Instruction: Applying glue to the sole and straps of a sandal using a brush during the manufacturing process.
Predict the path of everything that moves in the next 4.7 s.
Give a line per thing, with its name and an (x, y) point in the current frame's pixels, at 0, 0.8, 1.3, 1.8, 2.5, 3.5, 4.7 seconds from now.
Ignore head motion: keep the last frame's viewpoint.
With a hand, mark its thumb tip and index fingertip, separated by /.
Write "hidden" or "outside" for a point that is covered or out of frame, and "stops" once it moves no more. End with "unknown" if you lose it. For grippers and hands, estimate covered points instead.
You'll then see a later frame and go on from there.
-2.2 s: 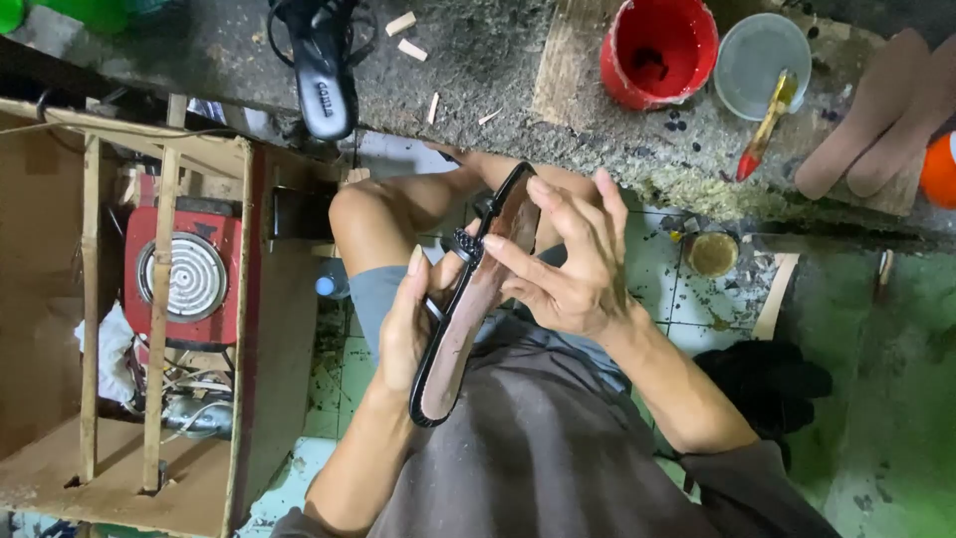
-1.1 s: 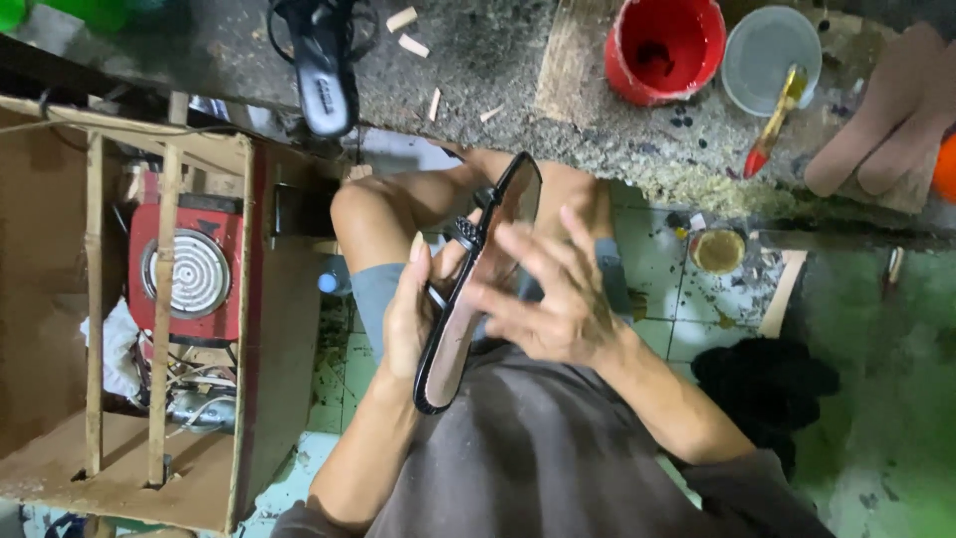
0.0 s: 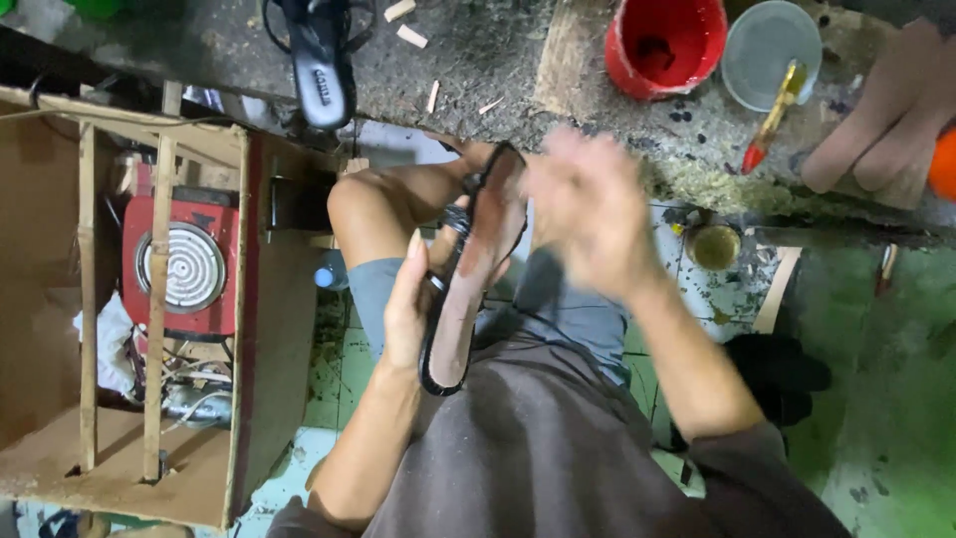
black strappy sandal with pinkish-brown underside: (474, 267) (485, 240) (482, 246) (483, 244) (488, 247) (485, 262) (470, 248)
left hand: (417, 232)/(471, 198) (420, 212)/(484, 181) (421, 231)/(470, 205) (434, 224)/(483, 201) (428, 233)/(476, 208) (425, 242)/(473, 226) (410, 220)/(443, 233)
right hand: (548, 214)/(526, 175) (503, 305)/(473, 259) (500, 307)/(483, 248) (485, 324)/(464, 284) (513, 296)/(482, 253) (499, 277)/(487, 237) (678, 92)/(654, 102)

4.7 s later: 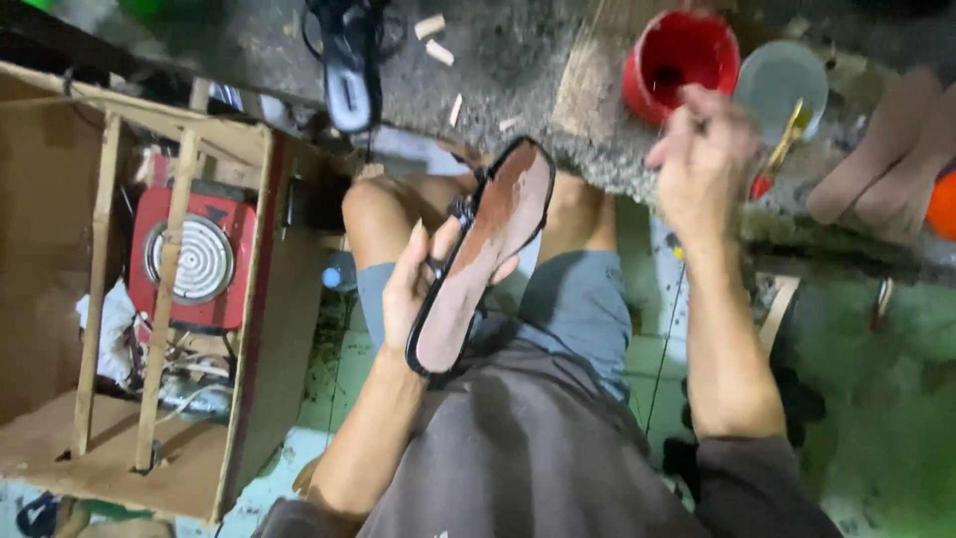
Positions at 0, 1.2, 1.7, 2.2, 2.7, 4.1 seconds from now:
black strappy sandal with pinkish-brown underside: (481, 256) (488, 253) (479, 242) (495, 234) (496, 229) (507, 239)
left hand: (424, 226)/(456, 240) (436, 227)/(477, 205) (415, 225)/(460, 200) (433, 232)/(469, 203) (434, 236)/(478, 198) (444, 239)/(490, 210)
right hand: (686, 116)/(661, 124) (506, 327)/(477, 311) (702, 68)/(667, 58) (500, 281)/(536, 235) (484, 353)/(464, 301) (513, 338)/(487, 286)

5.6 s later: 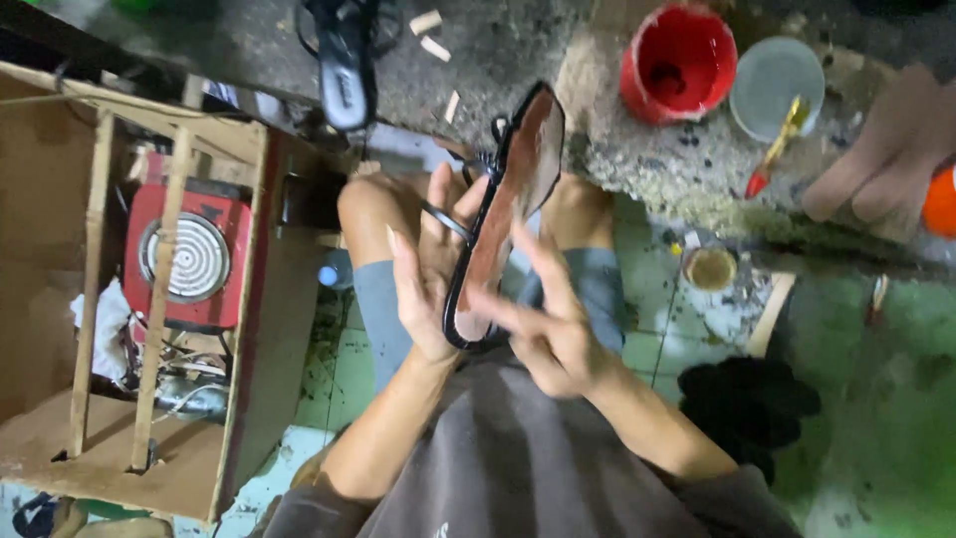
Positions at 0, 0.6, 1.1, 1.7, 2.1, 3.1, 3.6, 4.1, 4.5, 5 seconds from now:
black strappy sandal with pinkish-brown underside: (500, 215) (506, 237) (508, 245) (523, 275) (527, 276) (488, 250) (519, 281) (526, 303) stops
left hand: (396, 235)/(448, 170) (400, 239)/(454, 171) (417, 216)/(476, 173) (467, 210)/(516, 213) (470, 204)/(523, 216) (386, 213)/(470, 189) (448, 213)/(509, 206) (492, 216)/(531, 252) (501, 217)/(552, 253) (497, 212)/(541, 252)
right hand: (516, 322)/(473, 295) (484, 369)/(460, 317) (487, 343)/(473, 285) (485, 345)/(468, 298) (490, 347)/(472, 286) (708, 72)/(674, 95) (510, 361)/(474, 310) (508, 319)/(486, 275) (493, 353)/(472, 311) (487, 339)/(473, 299)

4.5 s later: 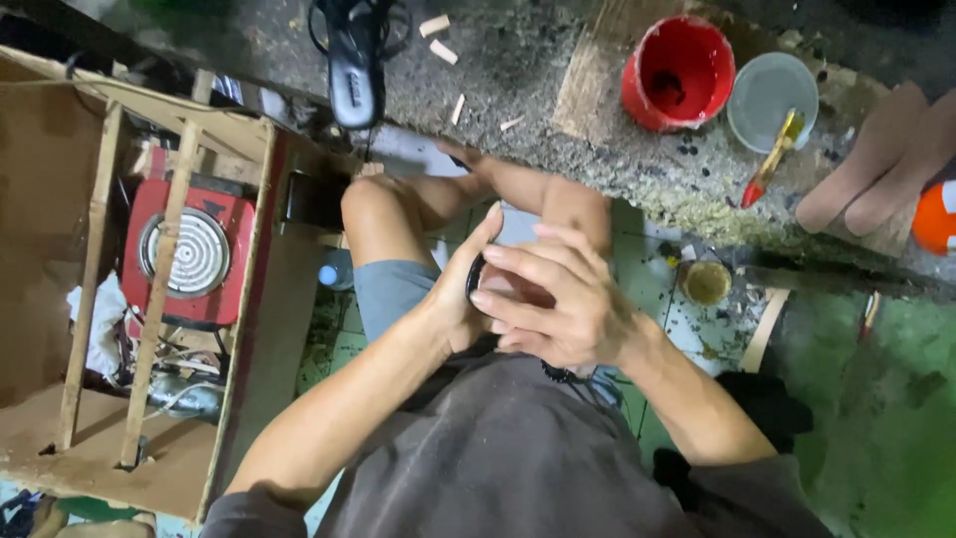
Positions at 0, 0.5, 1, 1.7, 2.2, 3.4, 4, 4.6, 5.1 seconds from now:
black strappy sandal with pinkish-brown underside: (526, 302) (529, 301) (526, 303) (477, 208) (406, 280) (478, 378) (468, 421) (473, 457) (452, 419)
left hand: (506, 215)/(555, 252) (503, 209)/(544, 251) (499, 217)/(530, 256) (437, 234)/(467, 234) (374, 225)/(368, 267) (460, 347)/(439, 378) (451, 387)/(425, 417) (459, 417)/(433, 446) (428, 376)/(427, 407)
right hand: (498, 344)/(477, 303) (491, 332)/(478, 292) (489, 325)/(477, 284) (571, 250)/(573, 255) (678, 57)/(753, 15) (532, 336)/(530, 286) (523, 397)/(513, 356) (512, 408)/(501, 367) (580, 306)/(566, 276)

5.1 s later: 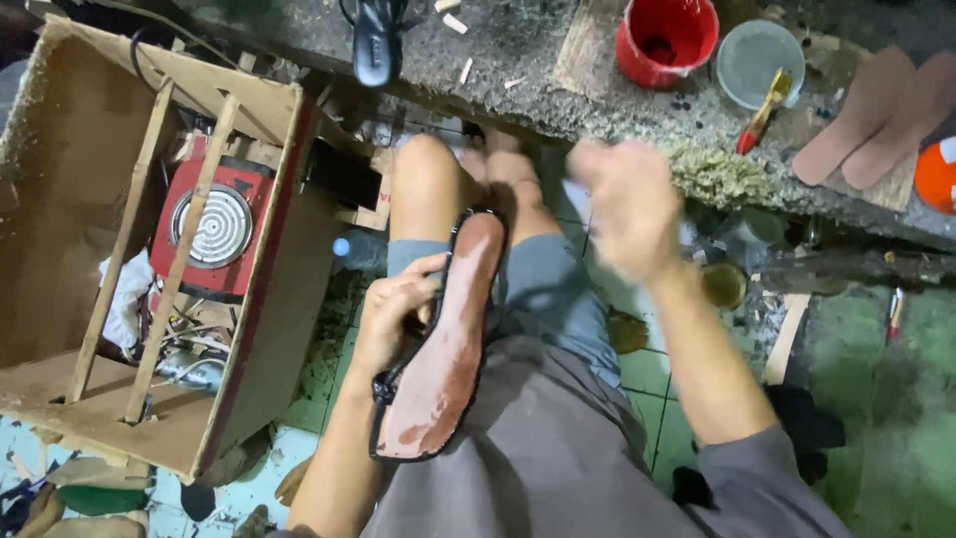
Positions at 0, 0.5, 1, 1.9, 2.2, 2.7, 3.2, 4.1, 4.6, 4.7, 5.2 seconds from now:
black strappy sandal with pinkish-brown underside: (447, 333) (429, 298) (465, 260) (475, 264) (477, 262) (475, 265) (460, 246) (495, 247) (494, 237) (494, 234) (483, 226)
left hand: (423, 286)/(422, 322) (401, 253)/(427, 241) (449, 203)/(450, 245) (468, 219)/(457, 254) (470, 219)/(460, 252) (465, 219)/(462, 249) (449, 195)/(438, 227) (488, 196)/(485, 228) (482, 187)/(482, 221) (481, 183)/(480, 217) (465, 179)/(468, 213)
right hand: (568, 205)/(554, 172) (695, 4)/outside (496, 264)/(477, 218) (509, 248)/(493, 210) (507, 259)/(485, 224) (505, 258)/(488, 221) (664, 22)/outside (588, 176)/(557, 137) (534, 244)/(509, 205) (534, 258)/(507, 223) (521, 246)/(502, 212)

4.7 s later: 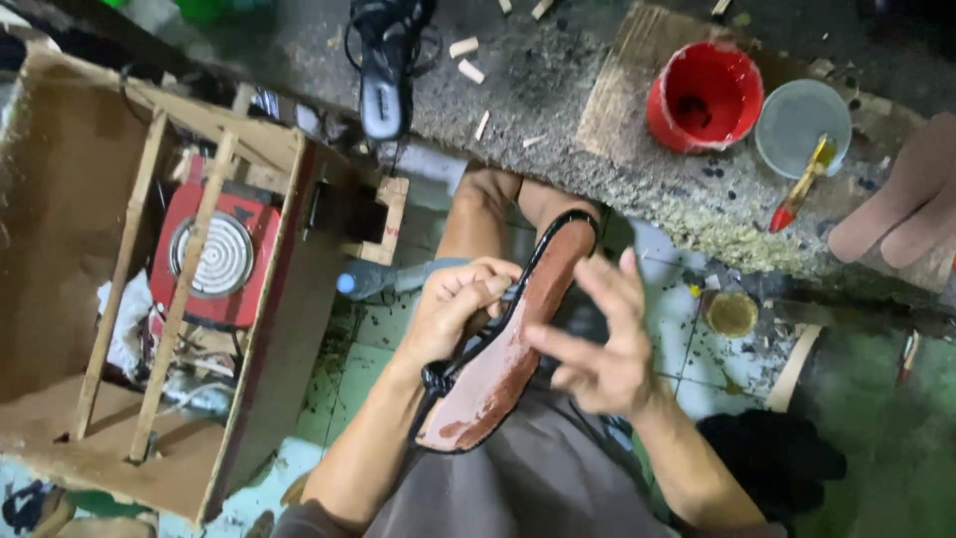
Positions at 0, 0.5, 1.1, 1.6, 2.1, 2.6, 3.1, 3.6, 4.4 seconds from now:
black strappy sandal with pinkish-brown underside: (512, 333) (502, 325) (505, 324) (506, 313) (503, 307) (498, 290) (484, 257) (510, 275) (515, 282)
left hand: (501, 278)/(498, 312) (485, 275)/(486, 308) (503, 273)/(498, 306) (503, 264)/(498, 298) (462, 262)/(480, 272) (429, 270)/(449, 278) (406, 259)/(468, 241) (452, 291)/(472, 323) (465, 303)/(450, 345)
right hand: (557, 387)/(528, 337) (543, 372)/(524, 323) (530, 328)/(524, 284) (527, 362)/(509, 321) (601, 239)/(598, 242) (603, 219)/(596, 223) (743, 102)/(700, 99) (526, 354)/(507, 309) (557, 325)/(531, 278)

